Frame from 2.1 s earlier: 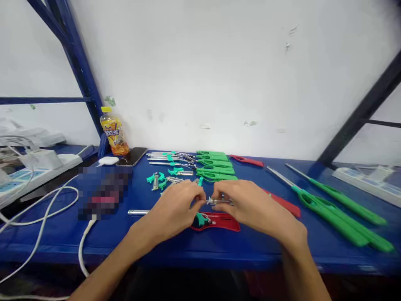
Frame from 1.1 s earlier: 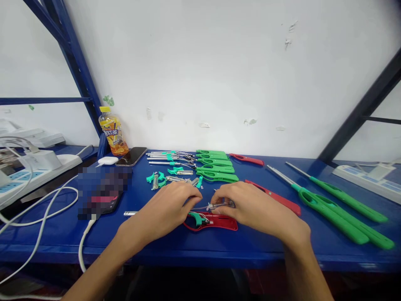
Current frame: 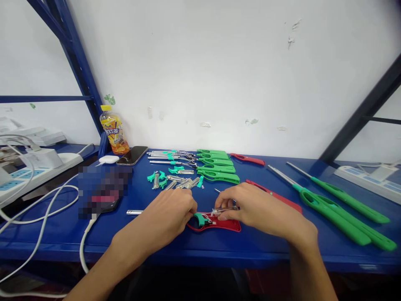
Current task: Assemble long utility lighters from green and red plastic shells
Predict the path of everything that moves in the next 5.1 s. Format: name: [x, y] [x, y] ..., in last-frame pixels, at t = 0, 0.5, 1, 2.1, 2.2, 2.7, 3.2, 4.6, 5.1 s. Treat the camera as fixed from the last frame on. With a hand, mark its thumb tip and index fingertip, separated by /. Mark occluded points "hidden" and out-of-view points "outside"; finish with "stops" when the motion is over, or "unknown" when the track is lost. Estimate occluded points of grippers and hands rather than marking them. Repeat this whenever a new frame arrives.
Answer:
clear lighter fuel tank: [226, 210] [225, 213] [222, 218] [225, 218] [227, 219] [227, 219] [227, 219] hidden hidden
red plastic shell cover: [277, 197] [277, 197] [277, 197] [277, 197] [277, 197] [273, 198] [273, 183] [215, 221] [216, 222]
left hand: [185, 211]/[191, 223] [185, 211]/[193, 221] [188, 212]/[194, 225] [205, 230]/[212, 229] [206, 230]/[211, 229] [204, 226]/[213, 229] [196, 223]/[206, 230] [181, 213]/[189, 218] [182, 214]/[189, 219]
right hand: [218, 216]/[218, 215] [221, 219]/[221, 222] [224, 215]/[216, 223] [228, 215]/[217, 207] [242, 198]/[232, 191] [275, 205]/[280, 203] [278, 187]/[275, 184] [223, 231]/[220, 219] [224, 231]/[222, 222]

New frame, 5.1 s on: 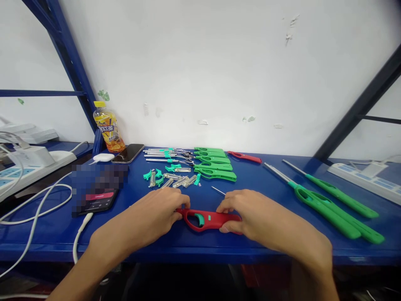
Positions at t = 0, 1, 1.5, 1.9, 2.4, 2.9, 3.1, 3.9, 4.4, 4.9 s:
red utility lighter body with metal nozzle: [206, 223] [206, 224] [205, 223] [208, 219] [229, 203] [230, 202] [229, 202] [218, 196] [215, 214] [209, 219]
red plastic shell cover: [212, 220] [212, 221] [212, 220] [215, 218] [239, 203] [239, 202] [238, 202] [229, 192] [225, 211] [219, 218]
left hand: [179, 212]/[186, 217] [177, 214]/[186, 220] [163, 217]/[178, 204] [180, 205]/[181, 211] [197, 195]/[207, 195] [198, 192]/[210, 192] [199, 192]/[210, 189] [202, 199]/[209, 194] [202, 219]/[210, 211] [190, 223]/[201, 217]
right hand: [220, 228]/[219, 220] [221, 229]/[221, 225] [222, 229]/[219, 221] [226, 228]/[229, 223] [235, 215]/[222, 193] [232, 213]/[220, 193] [232, 212]/[220, 191] [237, 199]/[224, 188] [237, 225]/[228, 211] [231, 216]/[227, 206]

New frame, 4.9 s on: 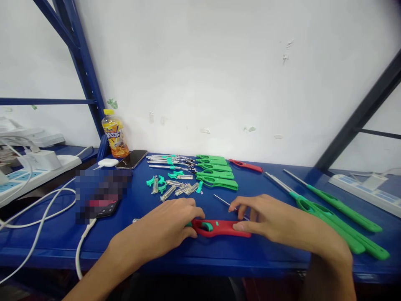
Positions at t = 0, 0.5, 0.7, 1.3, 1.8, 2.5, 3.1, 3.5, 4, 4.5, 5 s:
red utility lighter body with metal nozzle: [212, 228] [211, 232] [211, 232] [211, 232] [214, 233] [207, 226] [205, 226] [203, 221] [201, 215] stops
left hand: [193, 232]/[204, 225] [165, 195]/[173, 195] [157, 195]/[164, 199] [157, 191]/[160, 197] [211, 252]/[211, 231] [187, 226]/[204, 227] [200, 229]/[203, 223] [198, 224]/[202, 220] [197, 213]/[208, 208] stops
right hand: [234, 225]/[230, 215] [212, 201]/[208, 201] [200, 193]/[197, 190] [198, 189]/[197, 191] [199, 187]/[198, 191] [198, 190]/[197, 190] [198, 185]/[198, 187] [194, 180]/[195, 180] [198, 183]/[201, 186] [219, 201]/[223, 205] [219, 206]/[223, 210]

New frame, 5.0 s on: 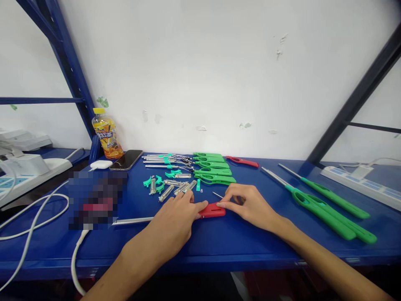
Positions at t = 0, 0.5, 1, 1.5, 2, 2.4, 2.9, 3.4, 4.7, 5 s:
small screwdriver with red and clear handle: [221, 197] [221, 197] [221, 197] [221, 197] [235, 201] [243, 178] [255, 165] [236, 184] [232, 182] [232, 183]
right hand: [218, 203]/[222, 207] [221, 207]/[223, 215] [221, 205]/[226, 217] [221, 205]/[226, 218] [227, 196]/[232, 200] [235, 175]/[242, 178] [251, 162]/[259, 157] [229, 171]/[229, 165] [225, 181]/[219, 178] [228, 173]/[221, 167]

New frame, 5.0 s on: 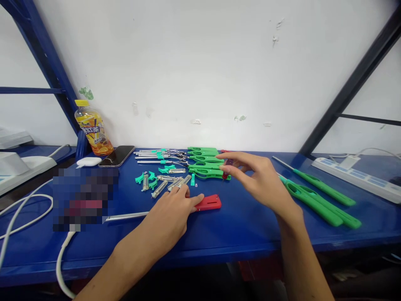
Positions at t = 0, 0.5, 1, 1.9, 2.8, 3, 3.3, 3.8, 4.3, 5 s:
right hand: [222, 167]/[215, 160] [223, 165]/[215, 160] [227, 162]/[215, 163] [231, 161]/[227, 166] [232, 161]/[222, 169] [227, 160]/[238, 170] [231, 160]/[224, 170] [227, 161]/[226, 166] [224, 163]/[234, 170] [226, 165]/[231, 169]

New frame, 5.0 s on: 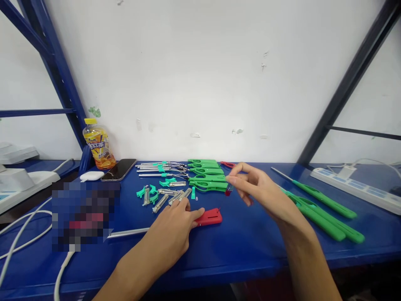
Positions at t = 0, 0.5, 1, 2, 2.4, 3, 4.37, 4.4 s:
red utility lighter body with metal nozzle: [199, 219] [199, 219] [199, 220] [199, 219] [199, 219] [200, 221] [214, 248] [215, 249]
small screwdriver with red and clear handle: [228, 192] [228, 193] [225, 197] [229, 195] [227, 195] [224, 195] [228, 222] [228, 222]
left hand: [192, 218]/[204, 213] [193, 217]/[205, 212] [192, 218]/[205, 212] [193, 217]/[205, 212] [194, 218]/[205, 212] [188, 225]/[205, 211] [211, 224]/[217, 232] [212, 225]/[218, 235]
right hand: [225, 179]/[230, 183] [223, 181]/[236, 185] [228, 181]/[222, 190] [220, 184]/[239, 185] [227, 177]/[224, 189] [222, 177]/[227, 189] [214, 193]/[202, 202] [215, 191]/[203, 202]

